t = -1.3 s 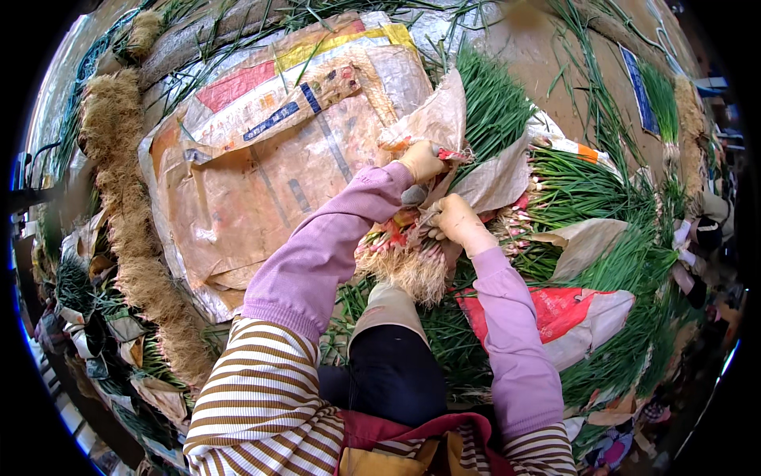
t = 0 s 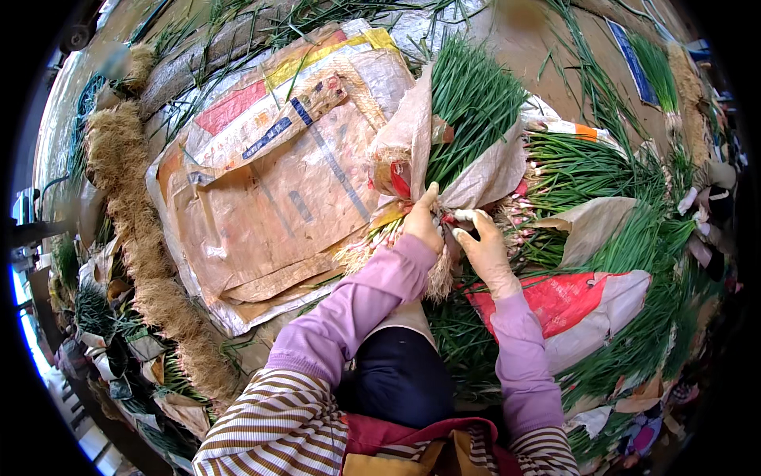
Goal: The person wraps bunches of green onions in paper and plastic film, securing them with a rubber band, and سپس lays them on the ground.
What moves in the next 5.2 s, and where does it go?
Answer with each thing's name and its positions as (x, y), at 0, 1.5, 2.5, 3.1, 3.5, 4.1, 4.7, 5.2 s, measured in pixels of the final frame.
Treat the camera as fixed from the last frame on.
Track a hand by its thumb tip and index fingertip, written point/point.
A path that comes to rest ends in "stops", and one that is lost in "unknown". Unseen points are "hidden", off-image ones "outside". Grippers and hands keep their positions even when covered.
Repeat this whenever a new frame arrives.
green onion bundle wrapped in beige sack: (446, 161) (161, 362) (100, 278) (91, 213) (93, 237) (56, 248) (51, 179) (75, 132)
left hand: (434, 184)/(445, 192) (156, 384)/(184, 385) (94, 330)/(112, 316) (61, 249)/(73, 239) (59, 279)/(74, 275) unknown
right hand: (459, 234)/(461, 220) (620, 194)/(621, 199) (84, 98)/(83, 99) (102, 72)/(103, 75) (105, 100)/(104, 105) (107, 98)/(112, 91) (118, 73)/(119, 74) (128, 80)/(124, 86)

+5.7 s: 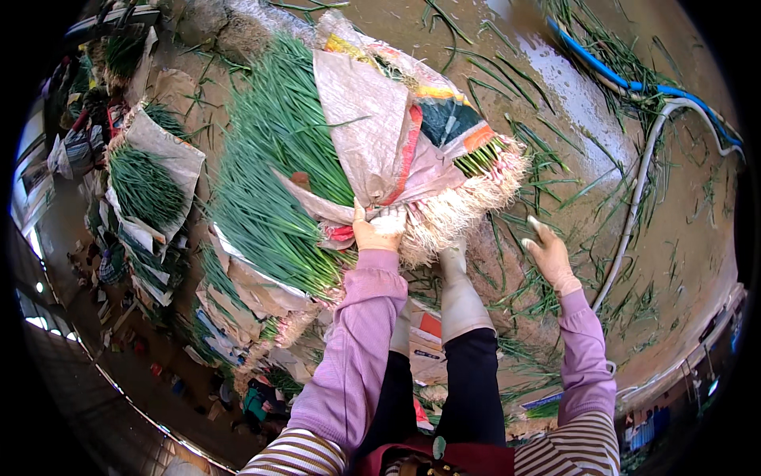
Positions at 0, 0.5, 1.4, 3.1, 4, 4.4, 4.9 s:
green onion bundle wrapped in beige sack: (363, 149) (357, 158) (364, 185) hidden hidden hidden hidden
left hand: (353, 197)/(376, 195) (394, 222)/(410, 218) (388, 375)/(393, 369) (437, 430)/(435, 426) (424, 422)/(426, 420) (423, 430)/(423, 426) (419, 443)/(418, 440)
right hand: (527, 248)/(534, 223) (400, 196)/(408, 150) (547, 314)/(555, 305) (311, 391)/(311, 386) (318, 413)/(318, 408) (330, 422)/(328, 417) (334, 427)/(332, 422)

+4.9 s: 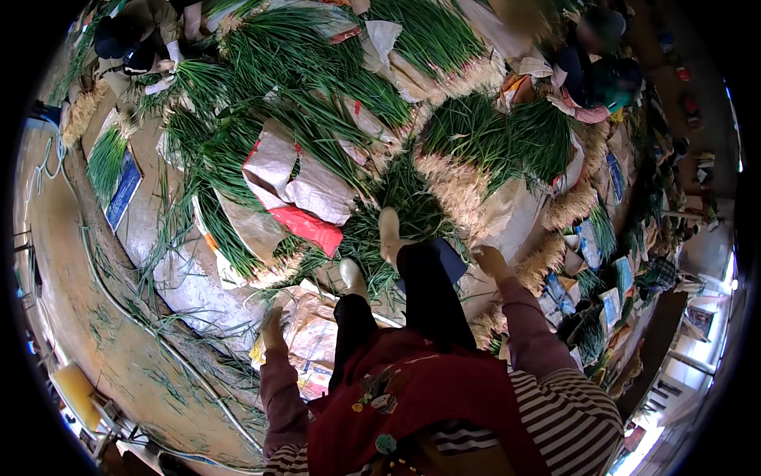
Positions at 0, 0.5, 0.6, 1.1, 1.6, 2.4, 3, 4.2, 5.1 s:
pile of loose green onion leaves: (386, 226) (386, 226) (386, 226) (386, 226) (386, 226) (385, 234) (385, 233) (365, 257) (356, 256)
left hand: (277, 313)/(281, 309) (340, 246)/(341, 241) (338, 245)/(338, 241) (334, 262)/(330, 253) (326, 261)/(322, 254) (358, 274)/(361, 272) (362, 260)/(368, 251) (364, 264)/(361, 279) (371, 255)/(365, 269)
right hand: (469, 255)/(470, 252) (370, 234)/(366, 229) (376, 241)/(371, 238) (379, 240)/(374, 234) (394, 250)/(390, 245) (408, 187)/(414, 182) (387, 183)/(397, 174) (384, 222)/(385, 226) (359, 237)/(364, 221)

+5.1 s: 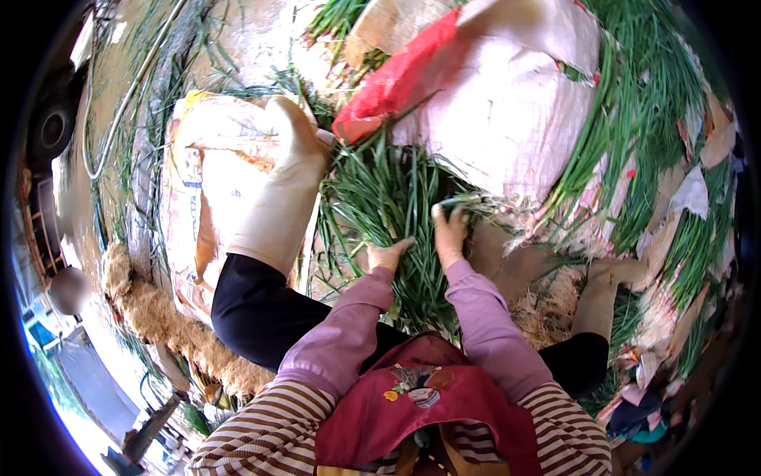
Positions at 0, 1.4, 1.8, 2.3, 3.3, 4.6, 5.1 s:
pile of loose green onion leaves: (398, 214) (50, 184) (132, 103) stops
pale pink woven sack with red edge: (493, 101) (493, 101) (493, 101) (493, 101) (454, 58) (253, 215) (259, 204)
brown sack with blue flame logo: (220, 202) (220, 202) (220, 202) (213, 264) (184, 241) (184, 241) hidden
left hand: (407, 241)/(377, 233) (150, 216)/(155, 210) (319, 288)/(321, 284) (299, 235)/(295, 235) outside (183, 325)/(179, 329) (293, 243)/(271, 230)
right hand: (434, 212)/(460, 211) (271, 141)/(264, 126) (529, 228)/(525, 224) (511, 286)/(516, 280) (530, 219)/(561, 201) (479, 176)/(502, 145) (475, 211)/(489, 184)

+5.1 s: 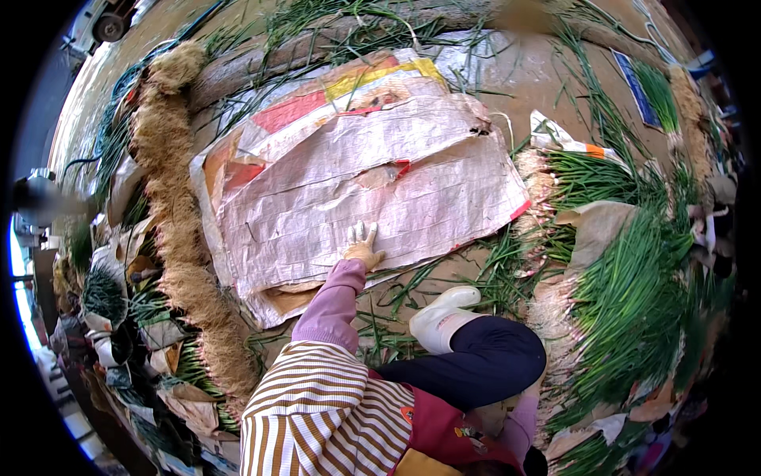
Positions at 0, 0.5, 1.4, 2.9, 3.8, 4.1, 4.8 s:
pale pink woven sack with red edge: (369, 190) (346, 199) (358, 187) (272, 230) hidden hidden hidden
brown sack with blue flame logo: hidden hidden (475, 227) (368, 149) (385, 83) (331, 186) (316, 213)
left hand: (385, 256)/(374, 226) (389, 235)/(380, 208) (436, 229)/(426, 199) (336, 204)/(338, 199) (156, 169)/(170, 148) (243, 286)/(253, 280) (340, 259)/(317, 243)
right hand: (522, 350)/(537, 342) (513, 349)/(524, 341) (493, 341)/(492, 333) (437, 243)/(446, 227) (443, 153)/(434, 128) (391, 265)/(379, 242) (447, 215)/(454, 216)

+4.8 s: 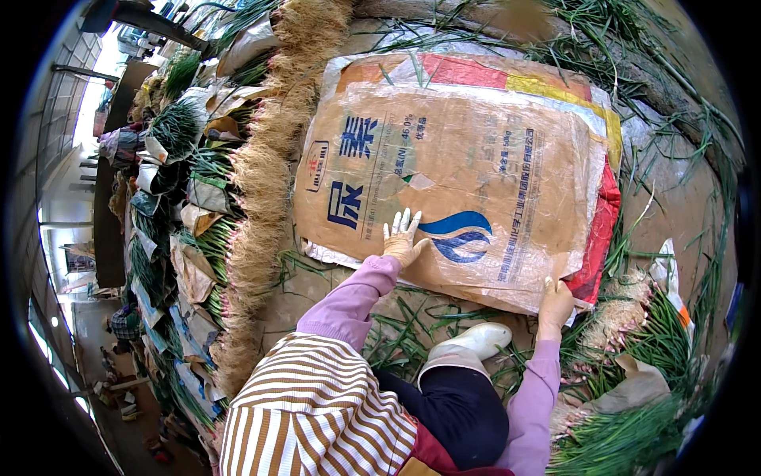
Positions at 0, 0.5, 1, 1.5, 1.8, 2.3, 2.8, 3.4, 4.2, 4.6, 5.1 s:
brown sack with blue flame logo: (440, 190) (465, 178) (469, 188) (484, 188) (514, 193) outside outside outside outside outside hidden
left hand: (427, 243)/(417, 213) (451, 241)/(443, 209) (468, 237)/(459, 203) (451, 235)/(454, 201) (449, 233)/(449, 200) (450, 210)/(452, 187) (608, 352)/(627, 337) outside outside outside outside
right hand: (549, 281)/(552, 285) (540, 275)/(553, 279) (597, 270)/(594, 278) (569, 306)/(570, 306) (567, 326)/(576, 320) (439, 405)/(440, 404) (440, 412)/(442, 409) (461, 408)/(486, 409) outside unknown

